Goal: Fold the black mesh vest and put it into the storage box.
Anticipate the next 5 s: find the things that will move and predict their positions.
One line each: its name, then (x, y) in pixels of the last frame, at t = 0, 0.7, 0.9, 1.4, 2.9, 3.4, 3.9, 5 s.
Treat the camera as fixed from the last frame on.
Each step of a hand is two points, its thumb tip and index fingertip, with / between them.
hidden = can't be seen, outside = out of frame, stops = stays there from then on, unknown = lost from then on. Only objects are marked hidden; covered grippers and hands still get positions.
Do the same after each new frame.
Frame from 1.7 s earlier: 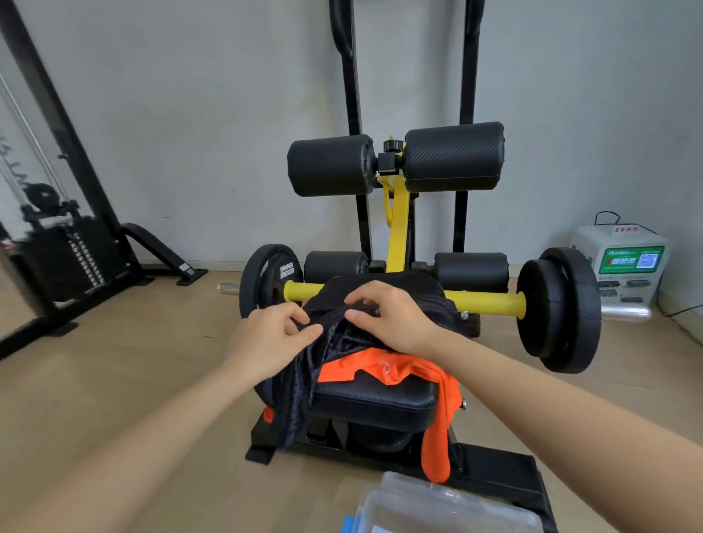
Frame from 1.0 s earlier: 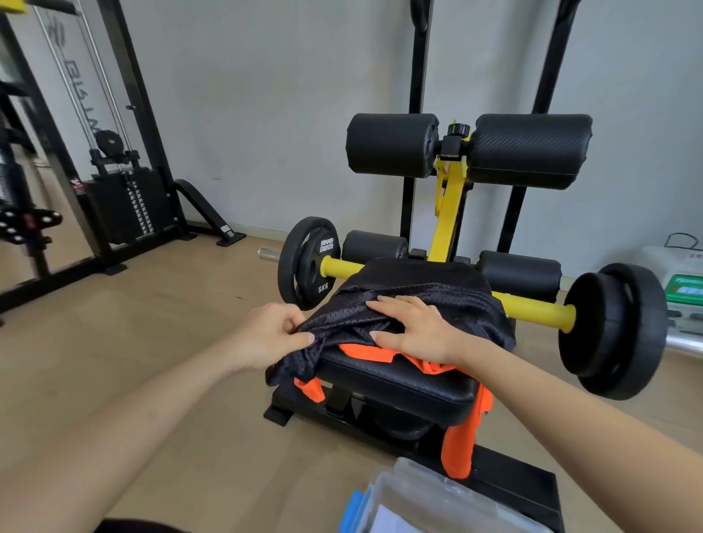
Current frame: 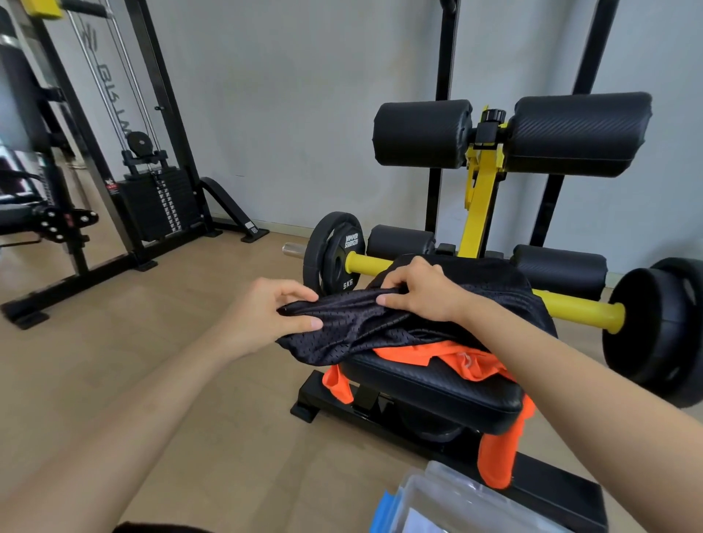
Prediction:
black mesh vest: (390, 313) (414, 310) (423, 309) (441, 303) (457, 325) (466, 304) (450, 306) (455, 304)
left hand: (318, 323)/(319, 301) (315, 281)/(319, 259) (365, 320)/(364, 308) (344, 314)/(345, 314) (365, 322)/(372, 322) (392, 256)/(395, 256) (404, 239)/(406, 230) (424, 297)/(430, 288)
right hand: (377, 299)/(385, 304) (422, 272)/(423, 259) (438, 297)/(439, 291) (503, 321)/(502, 323) (560, 362)/(562, 375) (567, 275)/(561, 286) (545, 279)/(538, 273) (500, 336)/(493, 316)

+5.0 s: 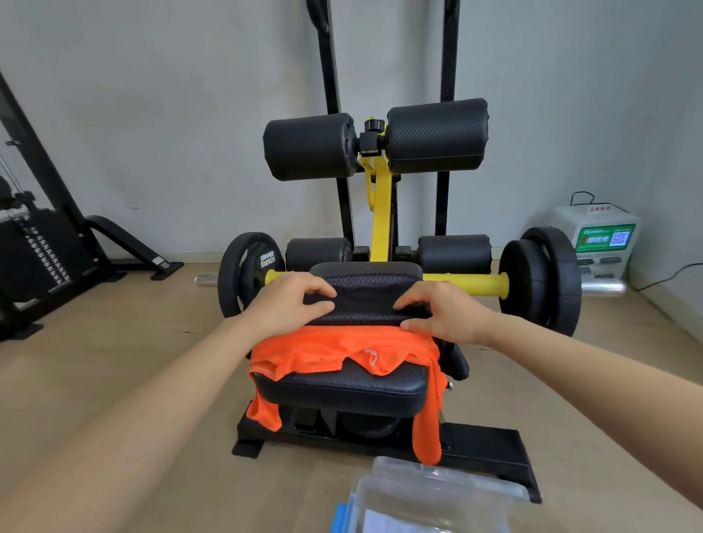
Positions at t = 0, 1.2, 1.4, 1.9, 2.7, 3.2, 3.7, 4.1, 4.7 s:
black mesh vest: (365, 303) (386, 293) (358, 304) (358, 300) (390, 302) (348, 305) (353, 296) (405, 308) (391, 325)
left hand: (332, 304)/(337, 293) (430, 329)/(424, 314) (460, 347)/(458, 325) (466, 310)/(464, 312) (424, 256)/(423, 260) (319, 291)/(318, 281) (331, 280)/(329, 269) (381, 281)/(374, 277) (371, 268)/(373, 268)
right hand: (403, 325)/(395, 308) (485, 352)/(489, 346) (479, 352)/(483, 346) (488, 305)/(472, 325) (477, 284)/(467, 273) (392, 290)/(393, 281) (384, 279)/(376, 258) (471, 301)/(459, 272) (437, 347)/(446, 325)

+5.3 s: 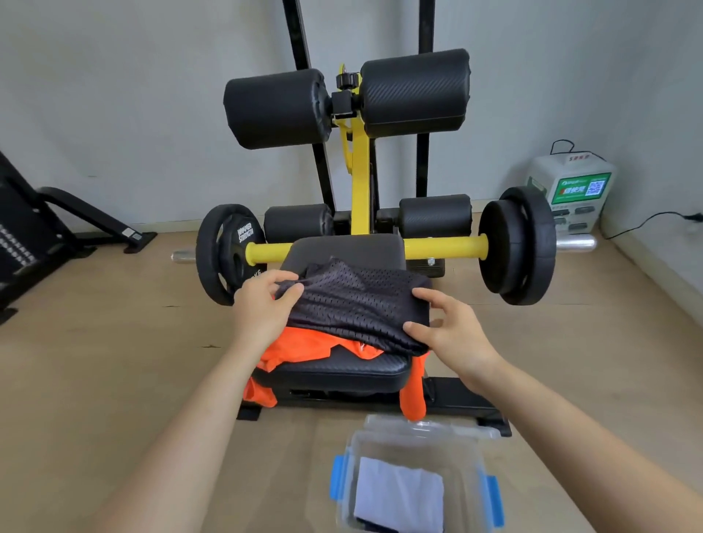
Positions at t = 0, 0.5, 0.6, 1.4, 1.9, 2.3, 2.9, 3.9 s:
black mesh vest: (354, 306) (368, 304) (382, 303) (386, 297) (329, 304) (348, 301) (340, 324) (435, 480)
left hand: (298, 285)/(297, 278) (303, 301)/(312, 283) (349, 301)/(356, 283) (378, 332)/(380, 290) (302, 305)/(305, 295) (342, 311)/(343, 322) (342, 330)/(340, 268) (408, 479)/(404, 448)
right hand: (407, 325)/(414, 289) (419, 317)/(422, 282) (421, 319)/(422, 280) (428, 293)/(417, 246) (354, 322)/(340, 279) (383, 297)/(398, 316) (367, 328)/(366, 315) (466, 451)/(457, 440)

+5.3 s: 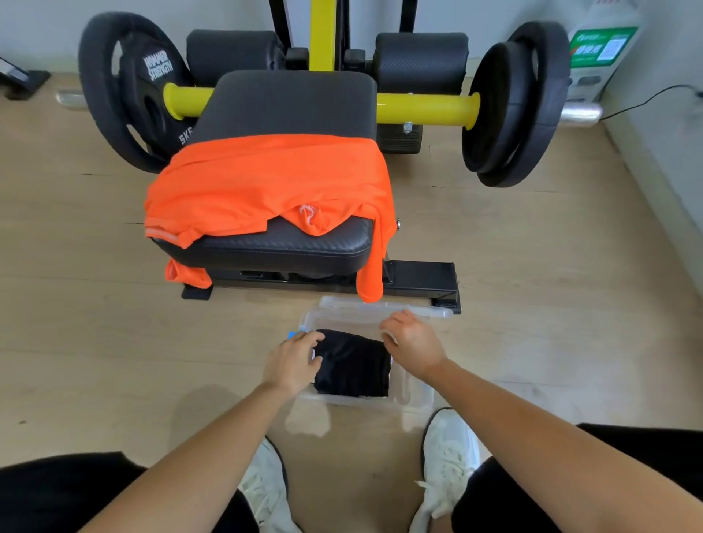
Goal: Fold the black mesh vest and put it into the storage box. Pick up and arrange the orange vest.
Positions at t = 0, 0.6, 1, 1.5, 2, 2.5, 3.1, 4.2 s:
orange vest: (275, 189) (275, 189) (275, 189) (288, 182) (308, 250) (322, 251) (334, 271) (344, 324)
left hand: (316, 355)/(321, 337) (304, 371)/(303, 346) (340, 302)/(351, 265) (232, 224)/(229, 208) (211, 189)/(226, 204) (187, 181)/(180, 154) (289, 220)/(292, 217) (344, 273)/(346, 265)
right hand: (391, 336)/(387, 332) (396, 314)/(402, 286) (381, 227)/(383, 203) (346, 208)/(337, 200) (424, 165)/(412, 172) (439, 149)/(426, 160) (363, 202)/(365, 173) (351, 247)/(359, 248)

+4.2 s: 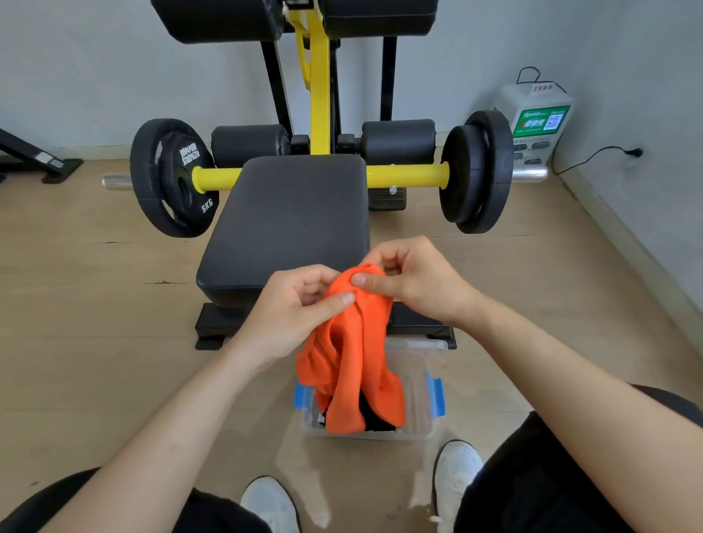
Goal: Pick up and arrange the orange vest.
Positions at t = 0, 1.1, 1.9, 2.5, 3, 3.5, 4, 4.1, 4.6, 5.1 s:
orange vest: (351, 349) (356, 349) (356, 343) (416, 315) (414, 319) (376, 332) (331, 277) (329, 273) (316, 263) (288, 232)
left hand: (351, 297)/(353, 292) (345, 323)/(343, 311) (351, 310)/(344, 293) (367, 366)/(363, 366) (368, 376)/(361, 340) (265, 315)/(283, 299) (154, 184)/(156, 171) (159, 170)/(156, 151) (181, 171)/(185, 167) (160, 91)/(165, 91)
right hand: (355, 278)/(361, 280) (355, 308)/(357, 300) (356, 265)/(360, 265) (461, 201)/(465, 206) (471, 206)/(473, 207) (442, 224)/(441, 229) (403, 100)/(404, 108) (391, 87)/(392, 96) (368, 112)/(368, 119) (337, 82)/(336, 87)

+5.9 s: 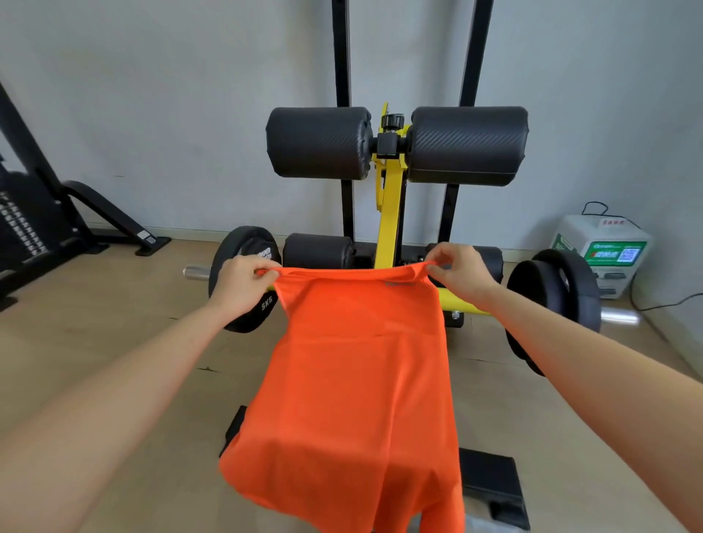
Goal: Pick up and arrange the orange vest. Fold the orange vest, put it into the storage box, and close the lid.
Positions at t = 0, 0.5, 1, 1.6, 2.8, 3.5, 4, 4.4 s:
orange vest: (357, 390) (359, 404) (359, 400) (394, 412) (370, 409) (367, 414) (368, 415) (377, 412)
left hand: (275, 273)/(282, 271) (285, 359)/(300, 340) (413, 478)/(421, 430) (412, 473)/(418, 436) (461, 509)/(449, 497) (438, 469)/(451, 467) (470, 521)/(424, 495) (426, 475)/(401, 498)
right hand: (431, 268)/(428, 267) (471, 352)/(455, 338) (446, 473)/(436, 450) (554, 459)/(539, 448) (481, 457)/(456, 421) (446, 486)/(440, 438) (465, 426)/(472, 451) (500, 406)/(493, 429)

